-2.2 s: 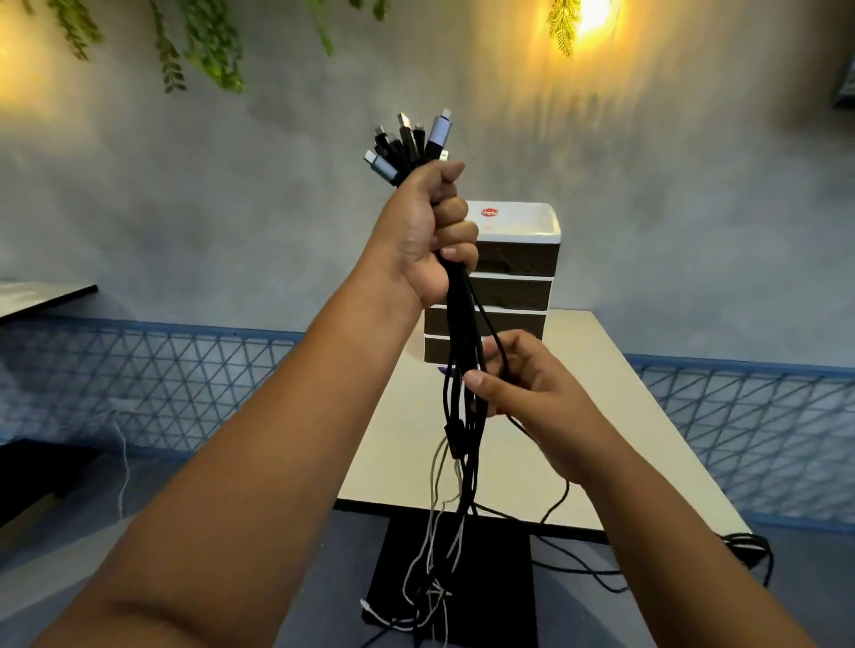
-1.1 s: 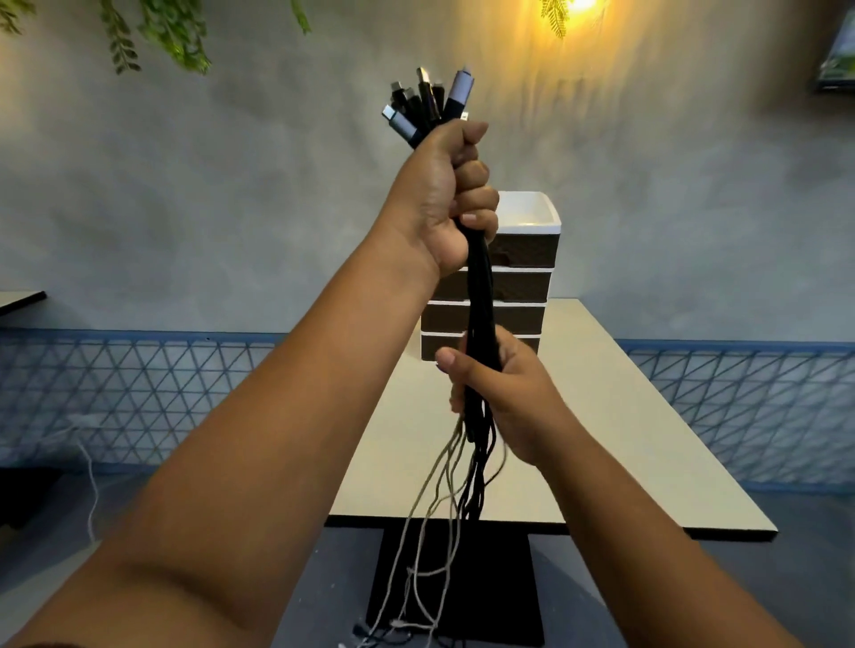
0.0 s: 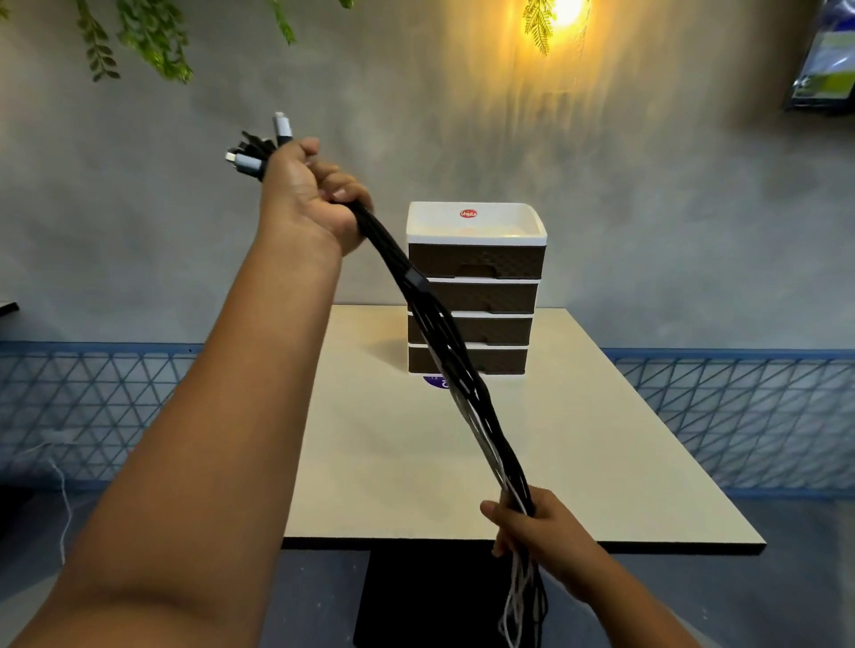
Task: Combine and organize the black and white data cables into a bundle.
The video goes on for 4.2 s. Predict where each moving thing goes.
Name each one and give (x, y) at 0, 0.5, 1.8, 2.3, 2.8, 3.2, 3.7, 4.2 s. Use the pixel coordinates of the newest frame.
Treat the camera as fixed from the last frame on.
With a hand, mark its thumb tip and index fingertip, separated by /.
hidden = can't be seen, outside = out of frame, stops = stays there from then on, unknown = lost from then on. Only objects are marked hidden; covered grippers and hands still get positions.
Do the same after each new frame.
bundle of black and white data cables: (452, 354) (479, 357) (444, 397) (443, 415) (443, 410) (428, 356) (436, 378) (433, 323)
left hand: (331, 151)/(309, 169) (460, 182)/(438, 198) (378, 344)/(476, 393) (470, 271)/(452, 317) (424, 187)/(413, 217) (370, 104)/(368, 132) (409, 131)/(410, 158) (355, 74)/(353, 97)
right hand: (483, 507)/(509, 526) (445, 355)/(455, 307) (419, 262)/(440, 282) (479, 240)/(452, 299) (449, 447)/(451, 454) (460, 564)/(480, 593) (426, 324)/(450, 300) (451, 504)/(451, 502)

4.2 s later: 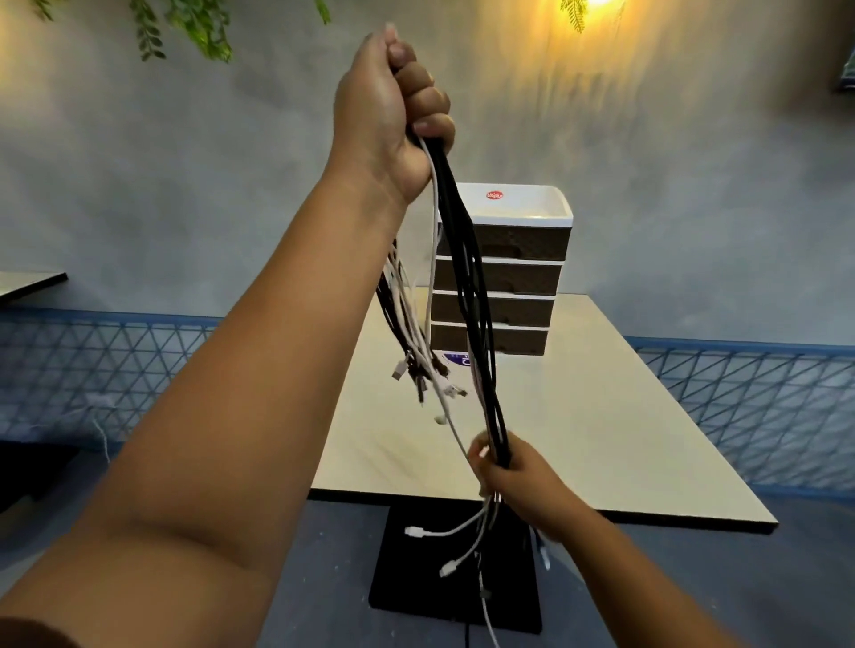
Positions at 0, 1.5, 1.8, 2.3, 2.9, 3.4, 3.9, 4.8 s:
bundle of black and white data cables: (462, 287) (473, 323) (456, 330) (488, 358) (525, 334) (496, 317) (493, 356) (439, 374)
left hand: (400, 49)/(400, 70) (420, 97)/(414, 114) (402, 89)/(406, 109) (457, 133)/(460, 154) (478, 118)/(480, 135) (429, 80)/(424, 93) (460, 162)/(470, 182) (499, 201)/(473, 215)
right hand: (471, 461)/(471, 459) (543, 293)/(553, 356) (486, 431)/(496, 460) (471, 293)/(466, 294) (511, 317)/(509, 370) (518, 406)/(494, 470) (493, 320)/(476, 293) (525, 413)/(478, 426)

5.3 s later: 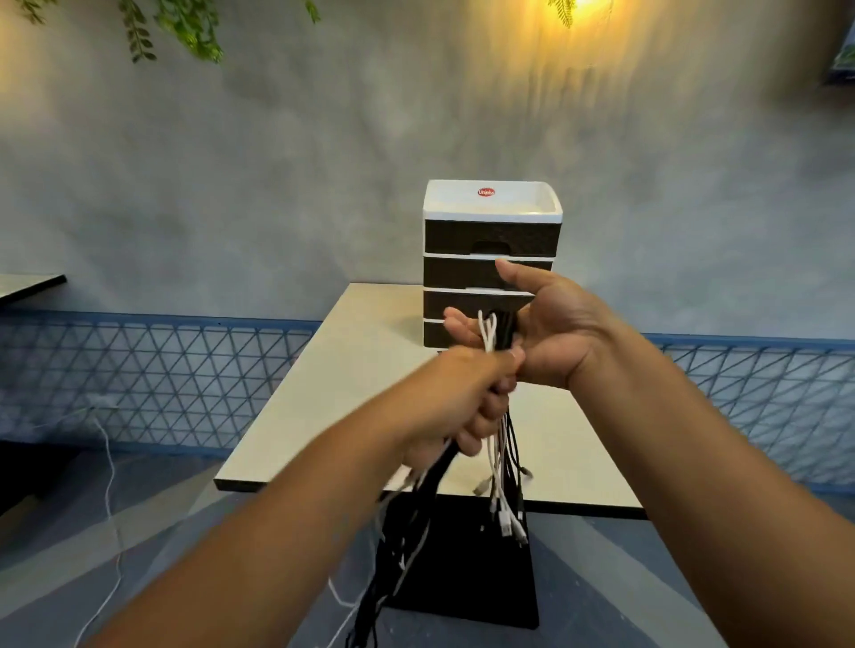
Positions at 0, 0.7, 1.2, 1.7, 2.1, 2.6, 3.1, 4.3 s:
bundle of black and white data cables: (474, 414) (515, 327) (546, 248) (548, 296) (496, 329) (441, 385) (395, 426) (489, 426)
left hand: (519, 347)/(499, 379) (493, 327)/(454, 226) (487, 363)/(472, 392) (424, 395)/(403, 427) (403, 253)/(396, 286) (364, 218)/(361, 237) (412, 287)/(412, 314) (505, 401)/(503, 394)
right hand: (483, 267)/(456, 314) (489, 329)/(512, 332) (570, 216)/(582, 239) (602, 282)/(607, 302) (543, 445)/(570, 451) (479, 530)/(491, 541) (444, 502)/(475, 499) (510, 379)/(487, 361)

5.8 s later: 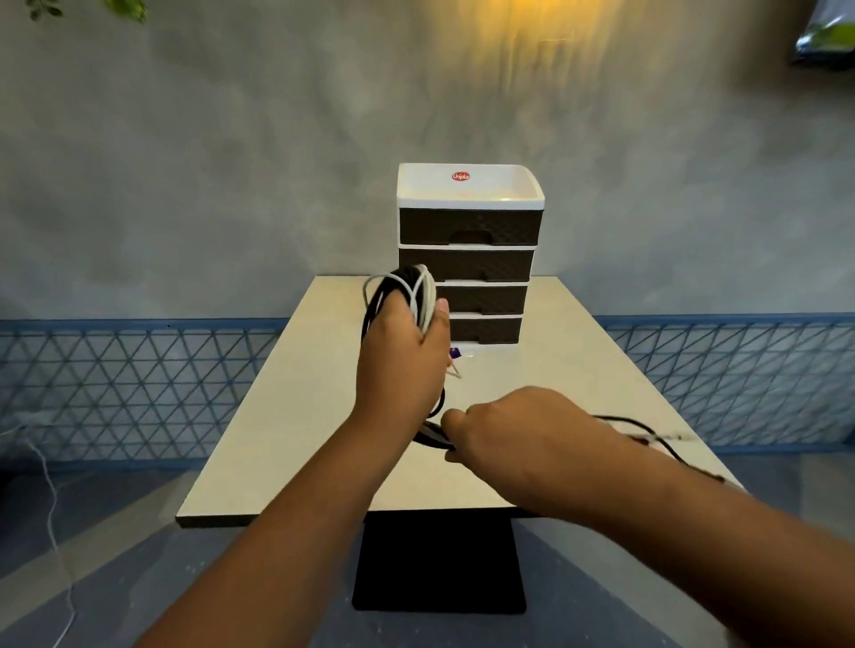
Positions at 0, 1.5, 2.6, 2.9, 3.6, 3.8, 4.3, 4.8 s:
bundle of black and white data cables: (421, 367) (496, 461) (484, 422) (474, 439) (451, 405) (459, 394) (457, 362) (441, 346)
left hand: (441, 294)/(430, 298) (491, 429)/(452, 422) (476, 385)/(478, 379) (465, 393)/(464, 387) (438, 366)/(449, 357) (448, 351)/(458, 345) (451, 321)/(454, 313) (424, 303)/(425, 296)
right hand: (443, 449)/(446, 427) (523, 441)/(502, 385) (522, 377)/(511, 358) (514, 394)/(475, 380) (548, 441)/(527, 419) (547, 444)/(525, 436) (486, 430)/(481, 384) (540, 441)/(519, 421)

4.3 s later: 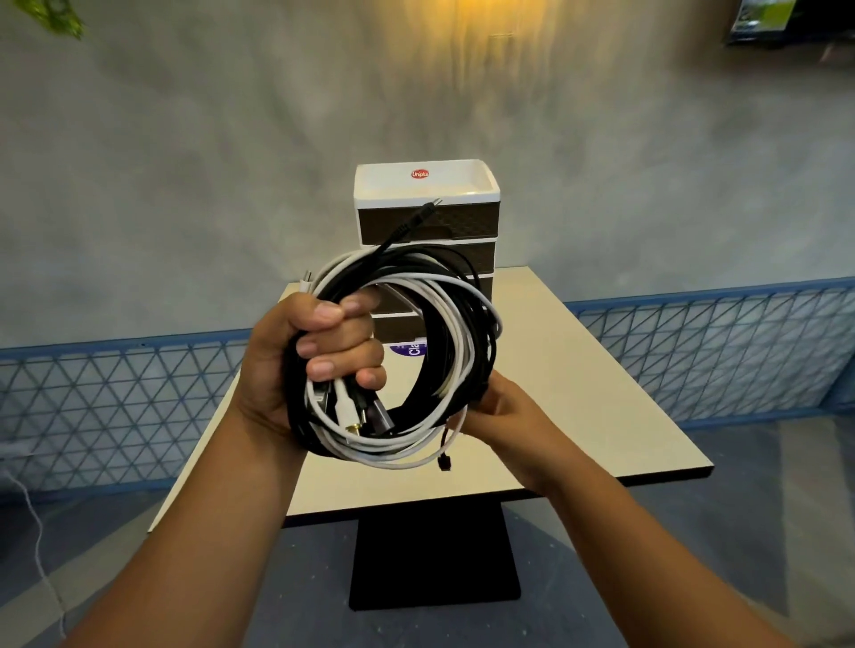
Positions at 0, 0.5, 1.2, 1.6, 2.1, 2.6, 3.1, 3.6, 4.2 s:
bundle of black and white data cables: (394, 354) (374, 339) (405, 403) (432, 402) (422, 403) (425, 402) (400, 401) stops
left hand: (370, 314)/(373, 306) (340, 298)/(341, 292) (373, 363)/(379, 354) (400, 378)/(401, 374) (373, 377)/(416, 351) (395, 387)/(423, 380) (379, 386)/(405, 386) (404, 391)/(415, 379) (400, 418)/(416, 396)
right hand: (434, 418)/(432, 375) (482, 424)/(467, 408) (496, 414)/(496, 413) (477, 353)/(471, 347) (485, 353)/(447, 321) (454, 350)/(440, 342) (509, 440)/(497, 428) (424, 372)/(429, 401) (403, 405)/(381, 393)

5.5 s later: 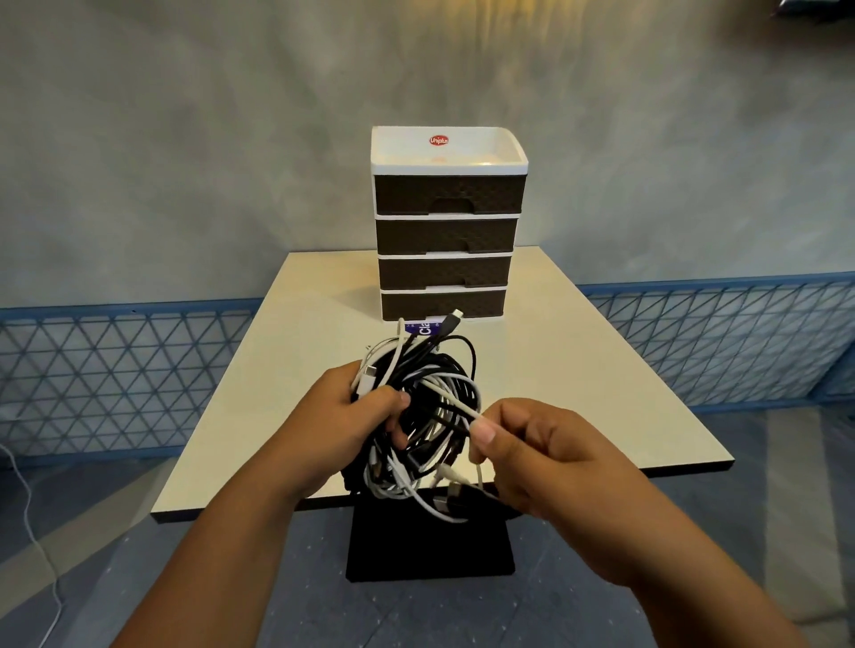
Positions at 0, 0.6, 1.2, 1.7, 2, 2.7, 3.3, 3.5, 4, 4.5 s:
bundle of black and white data cables: (417, 417) (407, 385) (473, 402) (464, 410) (460, 405) (477, 413) (437, 421) (441, 425) (456, 445) (457, 431)
left hand: (402, 393)/(393, 411) (388, 363)/(370, 386) (453, 368)/(425, 387) (434, 372)/(427, 378) (441, 353)/(439, 310) (441, 359)/(448, 371) (403, 378)/(404, 379) (409, 378)/(414, 403) (424, 426)/(460, 417) (423, 411)/(444, 412)
right hand: (465, 414)/(477, 467) (570, 445)/(565, 461) (512, 365)/(502, 343) (568, 385)/(491, 364) (545, 365)/(486, 347) (485, 350)/(450, 382) (495, 378)/(452, 375) (483, 386)/(439, 374) (490, 391)/(452, 379) (520, 334)/(491, 345)

